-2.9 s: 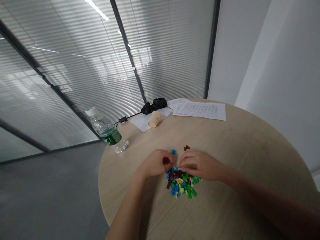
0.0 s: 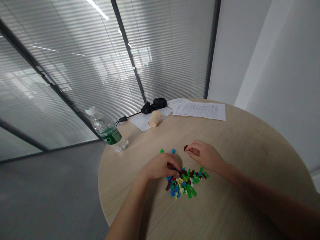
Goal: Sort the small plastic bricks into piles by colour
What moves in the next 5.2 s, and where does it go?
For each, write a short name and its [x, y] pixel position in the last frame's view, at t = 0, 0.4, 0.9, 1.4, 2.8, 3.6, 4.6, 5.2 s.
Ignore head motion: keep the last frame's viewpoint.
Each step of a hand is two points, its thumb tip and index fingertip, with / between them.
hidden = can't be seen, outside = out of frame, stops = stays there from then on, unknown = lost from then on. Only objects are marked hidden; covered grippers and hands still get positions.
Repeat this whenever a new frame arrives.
small brown brick: [180, 173] [180, 165] [181, 155] [188, 145] hidden hidden hidden hidden
small brown brick: hidden hidden hidden hidden hidden [185, 173] [188, 145] hidden
left hand: [179, 175]/[181, 173] [179, 168]/[181, 168] [184, 155]/[183, 157] [178, 154]/[179, 155] [174, 167]/[177, 167] [176, 171]/[181, 172] stops
right hand: [189, 152]/[187, 153] [186, 158]/[183, 154] [183, 158]/[186, 158] [189, 146]/[188, 145] [186, 164]/[182, 166] [187, 174]/[184, 176] [191, 146]/[188, 145] [185, 173]/[183, 175]

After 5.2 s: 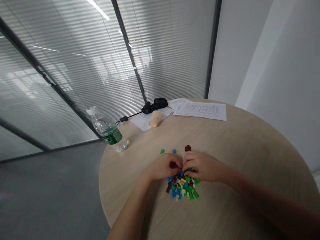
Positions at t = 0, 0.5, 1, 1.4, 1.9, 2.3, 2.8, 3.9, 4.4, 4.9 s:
small brown brick: hidden hidden hidden [182, 166] [188, 149] [188, 147] [186, 148] hidden hidden hidden
left hand: [177, 171]/[182, 172] [177, 171]/[182, 173] [179, 171]/[181, 172] [181, 169]/[181, 171] [182, 166]/[183, 168] [181, 166]/[182, 169] [181, 166]/[182, 169] [183, 154]/[183, 158] [180, 159]/[182, 159] [180, 166]/[183, 168]
right hand: [186, 173]/[184, 175] [184, 171]/[185, 174] [184, 170]/[184, 172] [185, 167]/[183, 169] [190, 153]/[188, 153] [190, 147]/[188, 148] [187, 147]/[185, 149] [185, 156]/[185, 156] [189, 148]/[189, 147] [190, 148]/[188, 148]

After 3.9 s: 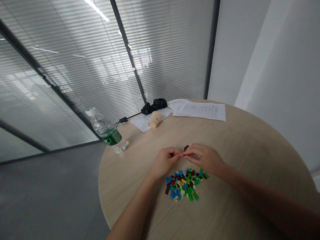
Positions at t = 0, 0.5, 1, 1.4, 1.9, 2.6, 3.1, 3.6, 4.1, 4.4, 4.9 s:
small green brick: hidden hidden hidden hidden hidden [187, 154] [191, 152] [184, 155] [182, 156] [174, 154] [163, 152]
left hand: [182, 154]/[182, 159] [179, 159]/[182, 160] [179, 167]/[183, 168] [178, 171]/[182, 173] [177, 171]/[181, 172] [176, 155]/[177, 156] [163, 153]/[164, 150] [181, 154]/[182, 153] [182, 156]/[182, 156] [176, 154]/[177, 153] [159, 152]/[162, 152]
right hand: [185, 156]/[184, 157] [188, 148]/[188, 148] [189, 148]/[187, 148] [189, 168]/[188, 170] [189, 165]/[190, 168] [191, 153]/[189, 155] [195, 153]/[192, 154] [187, 156]/[186, 157] [184, 156]/[184, 157] [183, 156]/[181, 154] [187, 166]/[186, 169]

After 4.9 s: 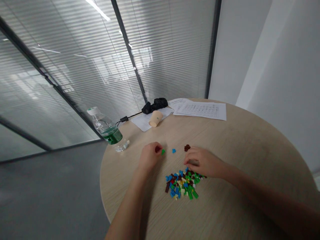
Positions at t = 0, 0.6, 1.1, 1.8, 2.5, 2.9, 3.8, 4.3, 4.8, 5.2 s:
small brown brick: hidden hidden hidden hidden [192, 167] [192, 167] [191, 166] [190, 149] [188, 148] hidden
left hand: [160, 151]/[162, 151] [166, 153]/[167, 154] [173, 154]/[174, 154] [173, 154]/[175, 156] [183, 158]/[183, 158] [170, 152]/[172, 151] [171, 151]/[172, 152] [172, 153]/[174, 153] [179, 166]/[181, 168] [178, 172]/[181, 173]
right hand: [187, 165]/[186, 168] [187, 168]/[187, 170] [187, 168]/[186, 169] [186, 171]/[185, 172] [185, 157]/[184, 161] [187, 153]/[184, 152] [193, 166]/[191, 167] [193, 151]/[191, 152] [190, 148]/[189, 149] [191, 148]/[190, 149]

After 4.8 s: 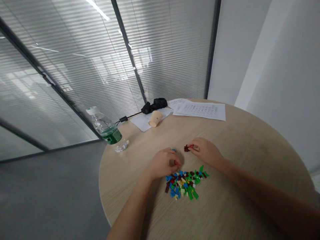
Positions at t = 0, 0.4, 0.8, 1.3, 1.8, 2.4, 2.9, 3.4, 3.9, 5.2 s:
small blue brick: hidden [181, 172] [177, 162] [173, 151] [174, 151] [173, 151] hidden hidden hidden hidden
green brick: [202, 169] [202, 169] [202, 169] [202, 169] [201, 169] [199, 169] [185, 158] [162, 156] [163, 156] hidden
left hand: [179, 166]/[181, 168] [178, 172]/[181, 173] [178, 170]/[180, 172] [171, 150]/[172, 152] [173, 150]/[173, 151] [169, 147]/[170, 148] [185, 161]/[185, 158] [163, 151]/[163, 153] [160, 154]/[158, 157] [177, 153]/[176, 149]
right hand: [190, 148]/[188, 149] [191, 148]/[190, 149] [190, 150]/[189, 152] [190, 153]/[187, 155] [200, 163]/[196, 167] [203, 167]/[200, 169] [187, 159]/[187, 158] [187, 160]/[185, 157] [188, 158]/[186, 158] [187, 156]/[188, 157]

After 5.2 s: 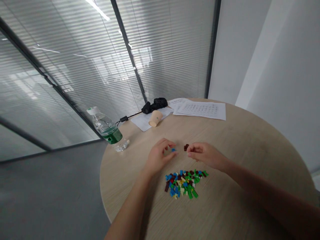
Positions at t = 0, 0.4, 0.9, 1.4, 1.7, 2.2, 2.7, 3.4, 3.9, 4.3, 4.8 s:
green brick: hidden hidden hidden hidden hidden hidden hidden hidden [186, 162] [163, 161] [163, 160]
left hand: [177, 152]/[175, 148] [186, 157]/[185, 156] [170, 150]/[170, 152] [161, 153]/[160, 155] [165, 153]/[164, 151] [169, 153]/[170, 152] [176, 157]/[177, 157] [180, 165]/[180, 165] [187, 165]/[184, 163] [169, 152]/[168, 154] [163, 154]/[161, 157]
right hand: [187, 155]/[188, 157] [184, 157]/[188, 160] [186, 155]/[183, 155] [189, 151]/[186, 150] [190, 162]/[189, 162] [191, 182]/[185, 177] [189, 178]/[186, 179] [191, 173]/[189, 176] [185, 162]/[187, 162] [185, 159]/[185, 158] [194, 164]/[192, 166]

